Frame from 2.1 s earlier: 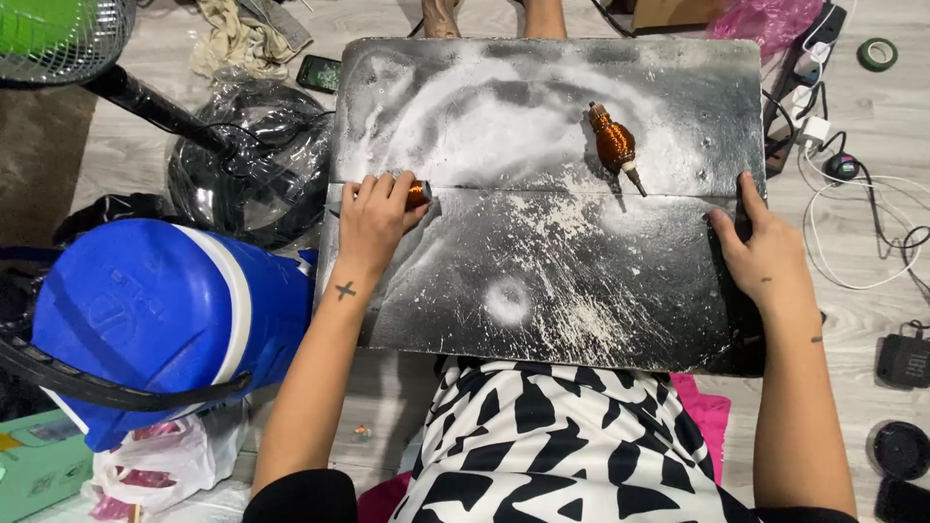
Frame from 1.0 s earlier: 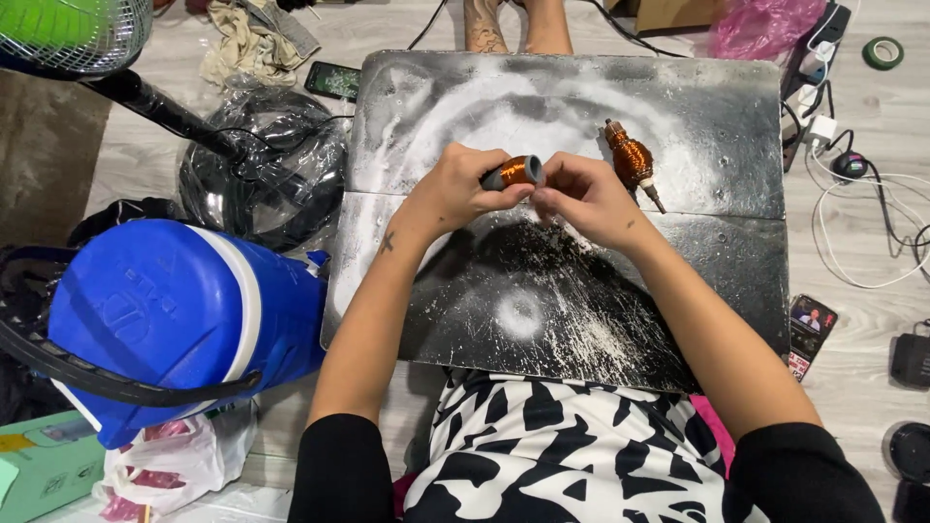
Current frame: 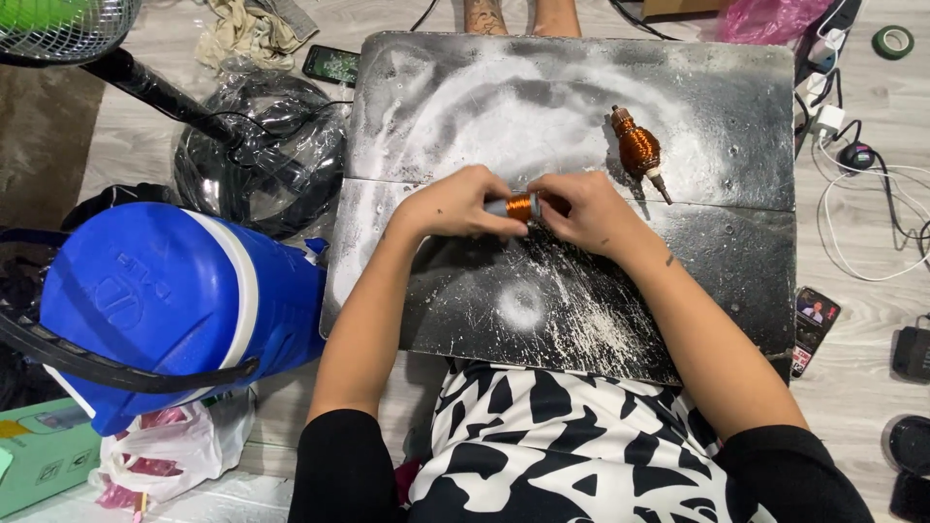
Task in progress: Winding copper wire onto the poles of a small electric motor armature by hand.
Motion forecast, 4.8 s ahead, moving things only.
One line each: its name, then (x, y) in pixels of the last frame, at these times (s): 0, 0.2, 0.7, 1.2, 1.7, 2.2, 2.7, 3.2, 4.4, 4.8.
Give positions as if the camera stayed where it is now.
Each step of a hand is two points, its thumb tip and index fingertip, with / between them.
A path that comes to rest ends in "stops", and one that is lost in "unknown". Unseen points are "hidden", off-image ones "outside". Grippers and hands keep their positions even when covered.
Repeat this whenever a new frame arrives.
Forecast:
copper-wound motor armature: (638, 150) (638, 150) (638, 150) (638, 150) (638, 150) (638, 150) (638, 150) (597, 182) (609, 156) (625, 149)
gray spool of copper wire: (514, 208) (525, 239) (518, 204) (522, 192) (523, 195) (532, 201) (533, 173) (527, 168) (458, 130) (446, 129)
left hand: (520, 233)/(509, 225) (525, 266)/(517, 256) (519, 232)/(509, 228) (522, 212)/(514, 205) (532, 213)/(523, 218) (526, 219)/(513, 198) (546, 187)/(534, 170) (545, 171)/(535, 181) (480, 123)/(469, 147) (469, 119)/(464, 143)
right hand: (541, 200)/(532, 193) (548, 190)/(544, 188) (542, 207)/(535, 196) (542, 204)/(542, 201) (550, 194)/(541, 191) (550, 201)/(552, 197) (555, 184)/(558, 182) (589, 200)/(592, 141) (636, 160)/(631, 165) (646, 158)/(633, 170)

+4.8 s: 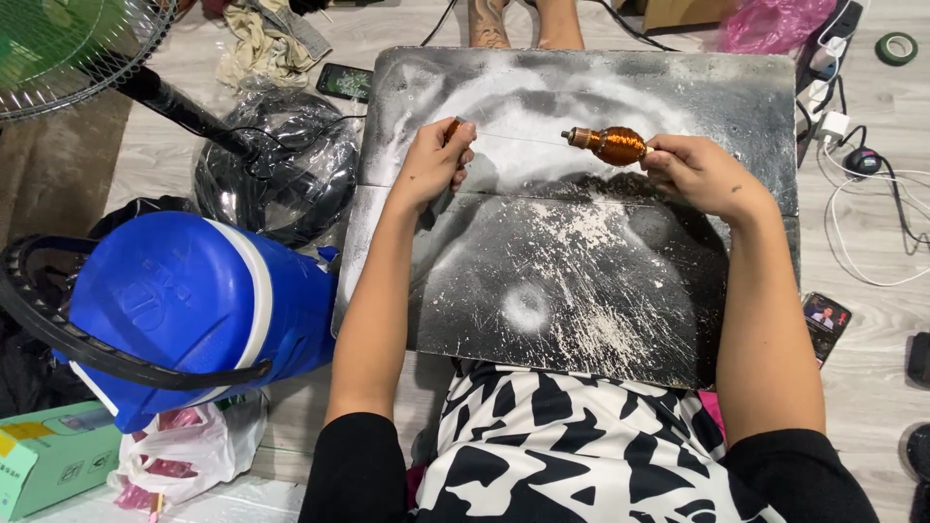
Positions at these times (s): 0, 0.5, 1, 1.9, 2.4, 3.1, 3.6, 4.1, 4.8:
copper-wound motor armature: (616, 145) (605, 153) (603, 145) (620, 111) (611, 115) (609, 135) (597, 152) (604, 164) (631, 138)
gray spool of copper wire: (452, 134) (462, 155) (461, 158) (461, 137) (459, 144) (461, 148) (458, 152) (447, 136) (416, 133)
left hand: (474, 124)/(469, 147) (471, 127)/(478, 152) (480, 127)/(482, 150) (490, 109)/(488, 131) (486, 113)/(481, 136) (477, 124)/(474, 145) (473, 127)/(474, 148) (466, 124)/(470, 140) (437, 116)/(433, 139)
right hand: (647, 160)/(634, 171) (637, 157)/(629, 176) (642, 151)/(630, 169) (653, 123)/(640, 140) (645, 126)/(634, 142) (643, 149)/(631, 166) (631, 158)/(619, 174) (634, 163)/(621, 181) (667, 145)/(652, 165)

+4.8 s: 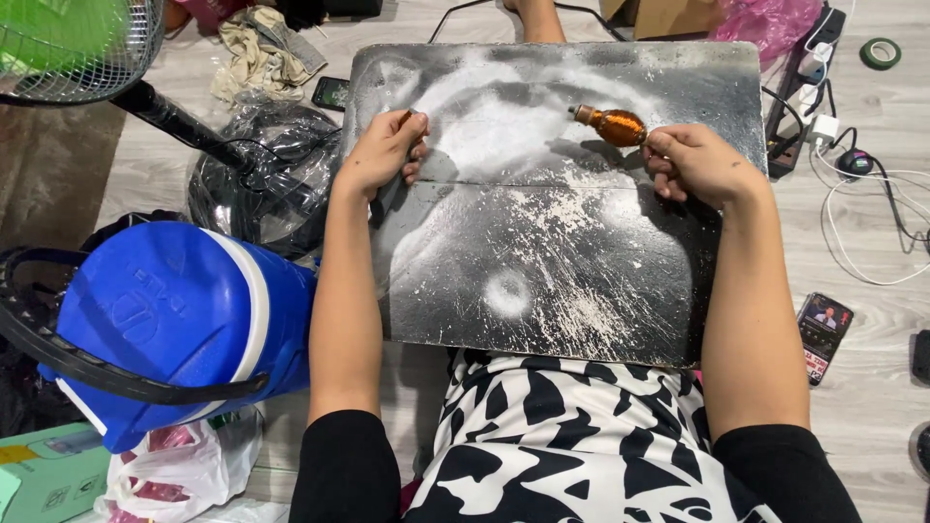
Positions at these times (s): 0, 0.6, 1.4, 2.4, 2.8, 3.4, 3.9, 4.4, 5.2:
copper-wound motor armature: (619, 128) (648, 111) (647, 160) (655, 126) stops
gray spool of copper wire: (405, 131) (382, 123) (339, 112) (483, 128) (524, 146) (538, 201) (526, 188) (532, 192) (537, 204)
left hand: (426, 113)/(422, 136) (400, 105)/(401, 126) (354, 93)/(360, 117) (504, 133)/(495, 132) (541, 160)/(522, 148) (543, 221)/(528, 207) (531, 206)/(521, 200) (539, 212)/(522, 195) (540, 227)/(527, 213)
right hand: (655, 136)/(643, 157) (679, 127)/(682, 149) (691, 158)/(678, 165) (666, 92)/(663, 79) (553, 168)/(544, 149) (558, 179)/(558, 180) (551, 190)/(541, 184) (545, 198)/(554, 196) (555, 187)/(555, 180)

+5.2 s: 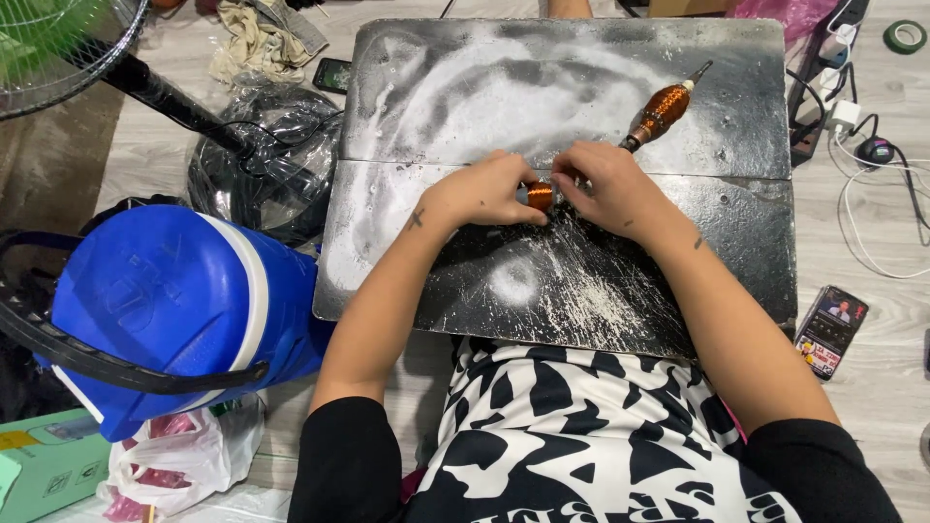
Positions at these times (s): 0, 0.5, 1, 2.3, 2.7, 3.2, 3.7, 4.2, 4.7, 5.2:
copper-wound motor armature: (664, 109) (664, 109) (664, 109) (638, 127) (637, 141) (644, 148) (668, 131) (689, 99) (713, 96) (705, 100)
gray spool of copper wire: (538, 195) (533, 147) (519, 138) (486, 129) (456, 107) (431, 96) (407, 94) (371, 87) (334, 86) (301, 90)
left hand: (541, 218)/(528, 204) (538, 164)/(532, 143) (547, 140)/(535, 155) (505, 141)/(494, 155) (480, 111)/(466, 128) (451, 99)/(443, 115) (426, 98)/(418, 112) (392, 85)/(388, 106) (355, 80)/(353, 103) (317, 84)/(318, 104)
right hand: (556, 176)/(556, 169) (558, 164)/(550, 156) (567, 168)/(558, 158) (675, 135)/(666, 152) (680, 147)/(670, 163) (687, 152)/(666, 157) (706, 136)/(701, 156) (727, 110)/(718, 127) (755, 107)/(740, 118) (742, 108)/(727, 118)

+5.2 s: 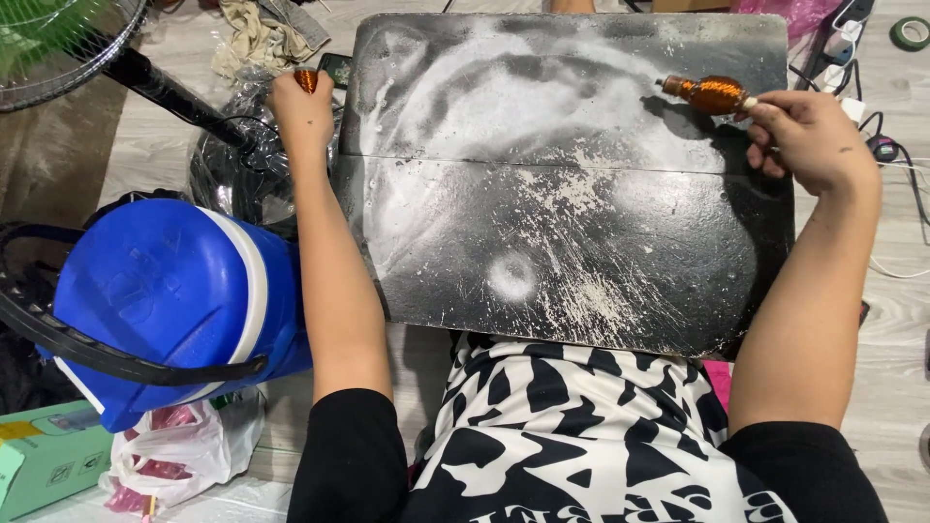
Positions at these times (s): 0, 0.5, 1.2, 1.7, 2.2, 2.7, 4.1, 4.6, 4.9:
copper-wound motor armature: (715, 96) (692, 98) (699, 100) stops
gray spool of copper wire: (307, 81) (373, 76) (536, 149) (535, 188) (536, 181) (526, 156) (536, 177) (539, 177) (531, 156)
left hand: (323, 76)/(323, 96) (399, 70)/(390, 78) (564, 158)/(545, 162) (545, 211)/(528, 208) (539, 196)/(527, 195) (541, 174)/(533, 176) (546, 201)/(536, 197) (545, 199)/(531, 190) (542, 182)/(529, 171)
right hand: (753, 104)/(738, 114) (732, 110)/(735, 99) (575, 161)/(570, 140) (565, 172)/(563, 169) (553, 183)/(557, 180) stops

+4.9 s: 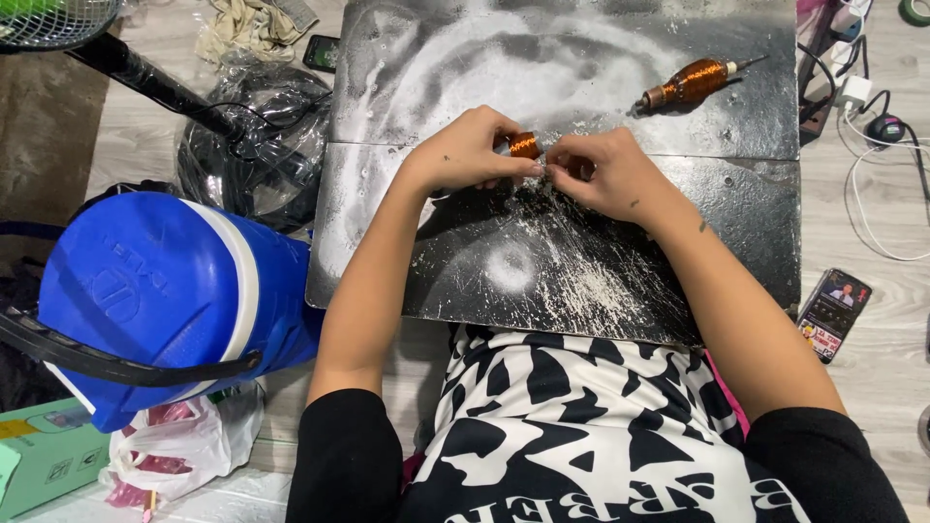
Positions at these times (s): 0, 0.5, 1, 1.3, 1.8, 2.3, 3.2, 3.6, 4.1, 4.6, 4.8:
copper-wound motor armature: (697, 81) (697, 81) (697, 81) (697, 81) (697, 81) (697, 81) (697, 81) (697, 81) (642, 117) (641, 119) (642, 110)
gray spool of copper wire: (522, 145) (534, 189) (538, 179) (537, 166) (540, 133) (541, 125) (553, 121) (546, 122) (533, 125) (527, 128) (521, 125)
left hand: (533, 172)/(521, 161) (536, 215)/(528, 201) (538, 197)/(528, 180) (543, 185)/(532, 168) (552, 154)/(547, 135) (559, 140)/(557, 129) (559, 140)/(567, 118) (568, 121)/(573, 119) (562, 129)/(545, 138) (553, 132)/(531, 140) (546, 128)/(525, 135)
right hand: (552, 170)/(549, 165) (557, 169)/(556, 166) (557, 169)/(554, 168) (557, 165)/(557, 159) (565, 143)/(559, 137) (569, 132)/(568, 127) (576, 134)/(578, 129) (574, 134)/(577, 133) (691, 128)/(664, 93) (689, 130)/(679, 123) (686, 124)/(673, 137)

